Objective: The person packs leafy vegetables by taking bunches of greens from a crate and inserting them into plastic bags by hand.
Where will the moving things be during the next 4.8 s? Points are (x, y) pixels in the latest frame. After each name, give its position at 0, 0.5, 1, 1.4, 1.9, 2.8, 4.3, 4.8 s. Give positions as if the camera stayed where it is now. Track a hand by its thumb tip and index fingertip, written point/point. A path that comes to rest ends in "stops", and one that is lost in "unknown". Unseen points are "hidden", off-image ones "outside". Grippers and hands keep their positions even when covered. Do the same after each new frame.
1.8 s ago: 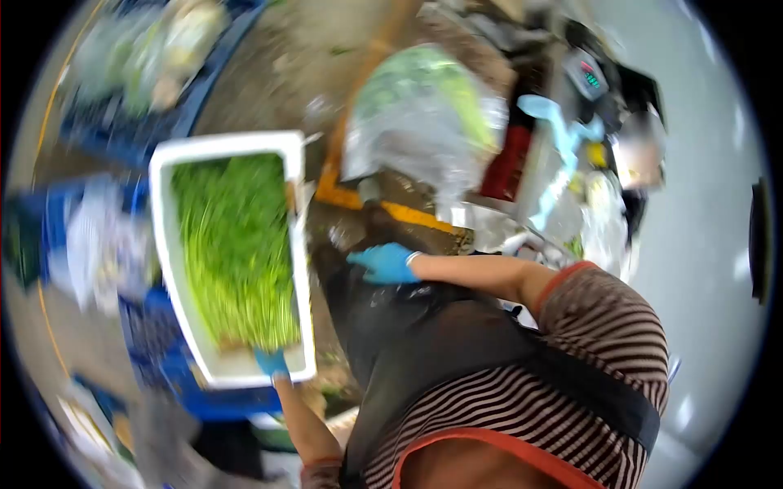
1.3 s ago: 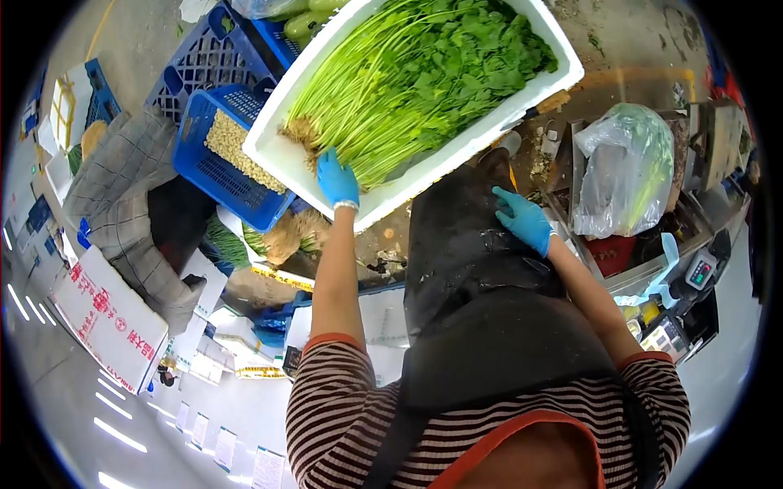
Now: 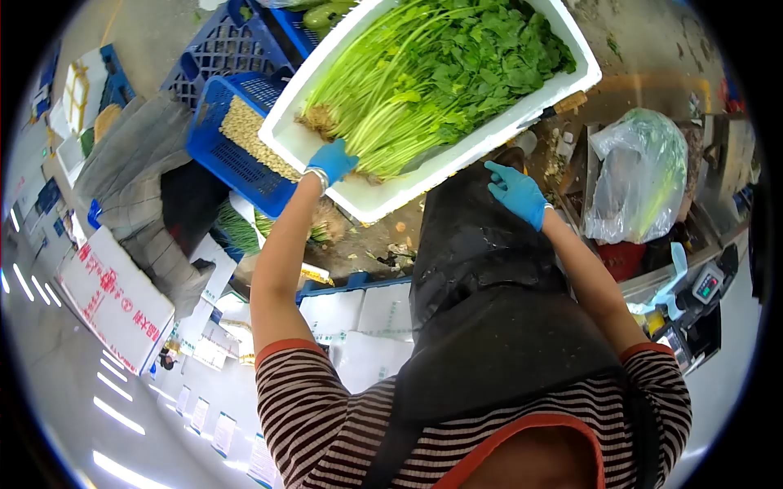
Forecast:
bunch of celery: (410, 104) (421, 115) (354, 274) (410, 160) (614, 155) (669, 185) (660, 168) (661, 170)
left hand: (357, 158)/(342, 144) (343, 212)/(326, 197) (298, 375)/(275, 368) (468, 275)/(424, 248) (504, 220)/(498, 205) (547, 189)/(544, 172) (627, 184)/(619, 177) (622, 171)/(614, 164)
right hand: (492, 187)/(489, 164) (506, 191)/(501, 165) (489, 218)/(470, 196) (471, 247)/(445, 235) (632, 250)/(608, 217) (648, 217)/(645, 208) (649, 215)/(650, 208) (650, 216)/(654, 208)

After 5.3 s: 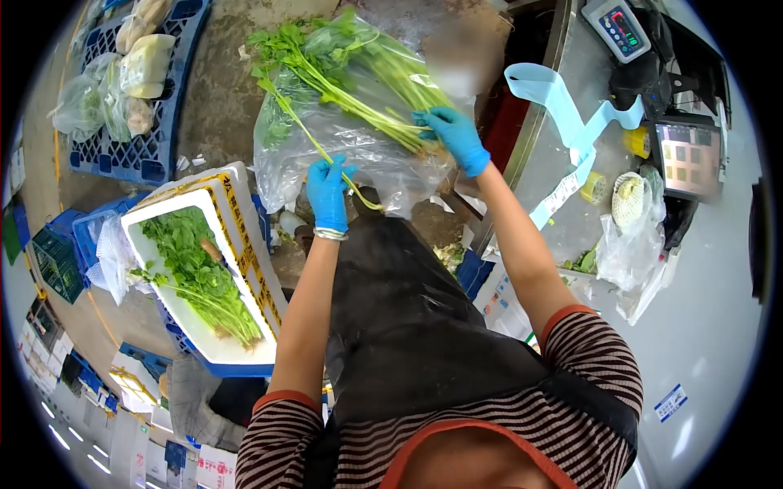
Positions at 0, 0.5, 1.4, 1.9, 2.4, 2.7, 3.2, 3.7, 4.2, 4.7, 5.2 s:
bunch of celery: (349, 100) (343, 108) (313, 111) (369, 102) outside (262, 73) (343, 398) (210, 484) (229, 438) hidden hidden
single celery stalk: (311, 139) (335, 132) (173, 288) (172, 294) (172, 294) hidden hidden hidden hidden hidden hidden
clear plastic bag with greens: (352, 128) (352, 128) (352, 128) (340, 134) (410, 157) (374, 135) (361, 212) (192, 430) (226, 399) (222, 396) (223, 393)
left hand: (340, 160)/(336, 157) (368, 162)/(360, 140) (211, 288)/(183, 282) (238, 197)/(245, 195) (289, 105)/(343, 84) (221, 150)/(217, 138) (246, 420)/(244, 417) outside (253, 426)/(253, 419) (237, 433)/(218, 418) (231, 418)/(222, 407)
right hand: (427, 113)/(417, 113) (377, 200)/(374, 175) (369, 150)/(379, 119) (418, 162)/(406, 149) (407, 150)/(384, 82) (363, 134)/(353, 125) (410, 268)/(403, 252) (234, 412)/(222, 393) (208, 411)/(206, 408) (224, 419)/(214, 411) (221, 422)/(215, 423)

